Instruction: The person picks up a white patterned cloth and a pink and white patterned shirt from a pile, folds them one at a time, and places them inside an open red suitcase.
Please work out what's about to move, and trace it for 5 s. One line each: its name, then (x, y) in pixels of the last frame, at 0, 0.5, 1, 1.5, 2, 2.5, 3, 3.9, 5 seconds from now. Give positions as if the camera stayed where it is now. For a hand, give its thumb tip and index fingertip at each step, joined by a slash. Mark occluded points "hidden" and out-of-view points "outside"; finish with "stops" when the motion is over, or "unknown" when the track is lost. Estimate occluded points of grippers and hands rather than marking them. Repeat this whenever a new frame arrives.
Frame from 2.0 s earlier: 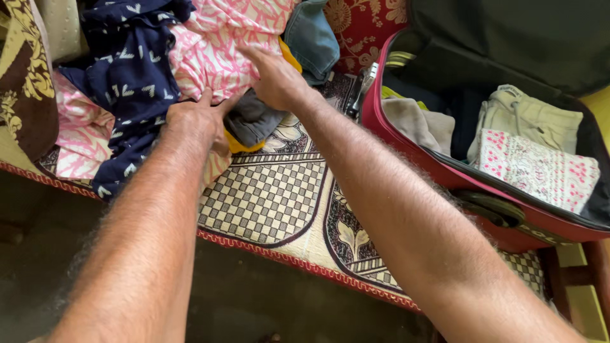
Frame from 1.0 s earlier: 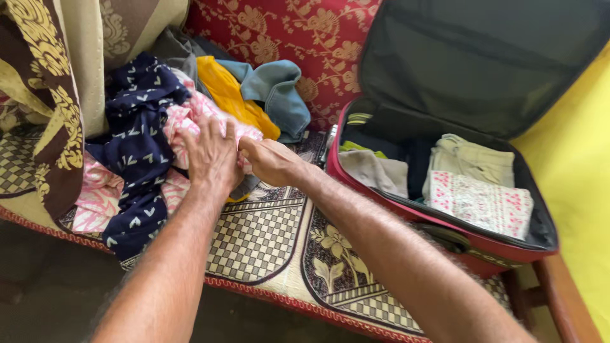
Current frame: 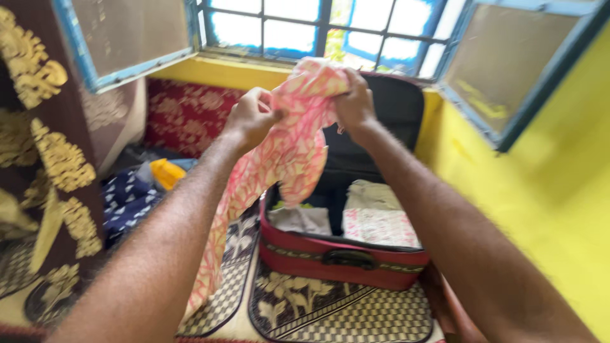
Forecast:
pink and white patterned shirt: (281, 148) (381, 168) (373, 166) (373, 146) (389, 138) (390, 178) (424, 200) (414, 185) (421, 197)
left hand: (290, 113)/(269, 103) (392, 93)/(358, 66) (380, 41)/(382, 66) (360, 41)/(332, 59) outside/(316, 30) (382, 53)/(398, 59) (411, 84)/(397, 53) (356, 108)/(374, 109) (425, 135)/(413, 141)
right hand: (334, 85)/(338, 65) (417, 58)/(414, 44) (403, 191)/(408, 177) (551, 81)/(531, 83) (562, 60)/(530, 61) (446, 87)/(455, 47) (529, 40)/(501, 35) (601, 35)/(578, 29) (541, 36)/(500, 37)

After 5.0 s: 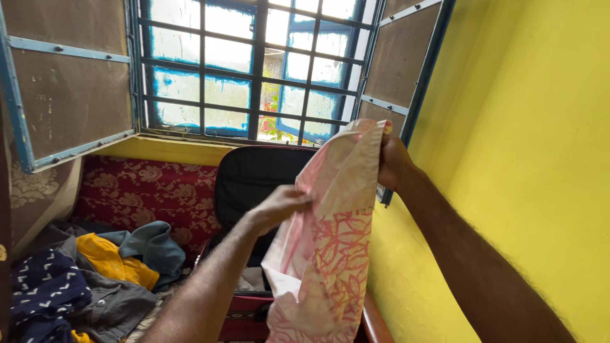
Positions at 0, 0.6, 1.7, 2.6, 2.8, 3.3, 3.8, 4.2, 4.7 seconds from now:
pink and white patterned shirt: (324, 243) (324, 257) (301, 295) (302, 237) (298, 236) (294, 214) (295, 224) (285, 210) (280, 196)
left hand: (317, 196)/(317, 201) (309, 247)/(295, 259) (321, 251)/(310, 245) (312, 170)/(299, 164) (295, 144)/(303, 151) (267, 147)/(256, 144) (311, 179)/(279, 161) (289, 135)/(284, 127) (224, 92)/(223, 91)
right hand: (378, 132)/(358, 132) (392, 118)/(374, 127) (305, 226)/(303, 225) (309, 150)/(308, 148) (319, 169)/(319, 166) (344, 156)/(348, 161) (315, 151)/(317, 149) (336, 194)/(351, 191) (344, 150)/(356, 148)

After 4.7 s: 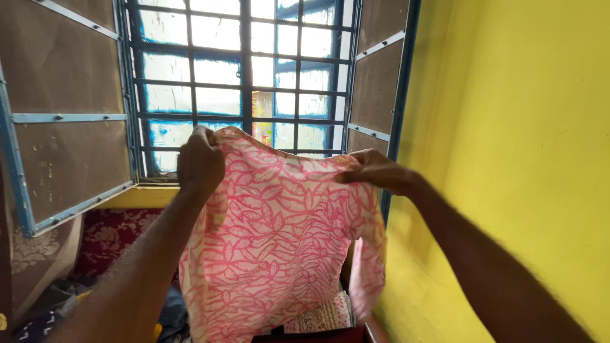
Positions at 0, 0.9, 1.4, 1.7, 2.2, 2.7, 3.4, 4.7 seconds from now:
pink and white patterned shirt: (276, 233) (290, 245) (281, 243) (285, 250) (292, 254) (283, 243) (297, 218) (314, 239)
left hand: (214, 142)/(213, 141) (235, 146)/(229, 152) (227, 152)/(226, 166) (231, 147)/(227, 168) (283, 144)/(286, 161) (299, 166)/(298, 151) (243, 125)/(237, 126) (244, 168)/(234, 175)
right hand: (332, 182)/(344, 178) (340, 184)/(355, 182) (345, 160)/(351, 174) (358, 176)/(368, 185) (337, 147)/(325, 152) (298, 166)/(299, 127) (324, 156)/(320, 145) (352, 199)/(350, 189)

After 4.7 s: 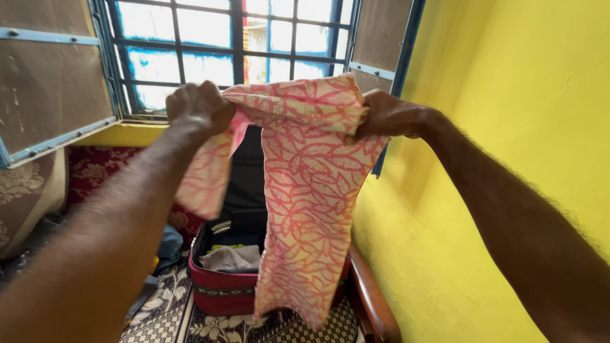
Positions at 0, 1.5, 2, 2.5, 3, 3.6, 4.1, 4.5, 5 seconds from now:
pink and white patterned shirt: (305, 186) (202, 341) outside outside outside outside outside outside outside
left hand: (227, 104)/(216, 111) (95, 299)/(102, 289) (161, 315)/(154, 303) (172, 340)/(168, 313) (271, 332)/(277, 321) outside (272, 329)/(273, 326) (290, 331)/(290, 295) outside
right hand: (350, 143)/(348, 131) outside (214, 321)/(216, 321) (302, 326)/(311, 326) (317, 325)/(331, 318) (306, 340)/(304, 334) (318, 313)/(317, 322) (310, 319)/(315, 314) (313, 331)/(322, 338)

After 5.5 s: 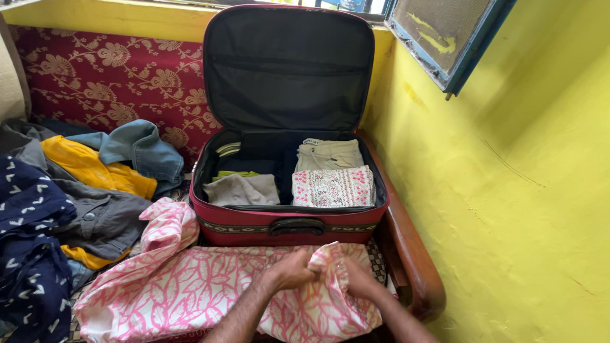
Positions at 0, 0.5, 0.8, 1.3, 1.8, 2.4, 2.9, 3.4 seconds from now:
pink and white patterned shirt: (214, 286) (230, 285) (246, 283) (224, 289) (232, 283) (213, 293) (207, 294) (207, 294)
left hand: (318, 275)/(314, 276) (334, 240)/(334, 227) (240, 278)/(242, 268) (139, 294)/(102, 284) (106, 299)/(83, 313) (344, 323)/(335, 260) (350, 272)/(345, 269) (280, 292)/(263, 258)
right hand: (329, 274)/(333, 258) (366, 260)/(368, 261) (360, 253)/(358, 259) (355, 258)/(368, 251) (367, 231)/(375, 242) (348, 250)/(351, 253) (368, 290)/(361, 279) (359, 267)/(360, 269)

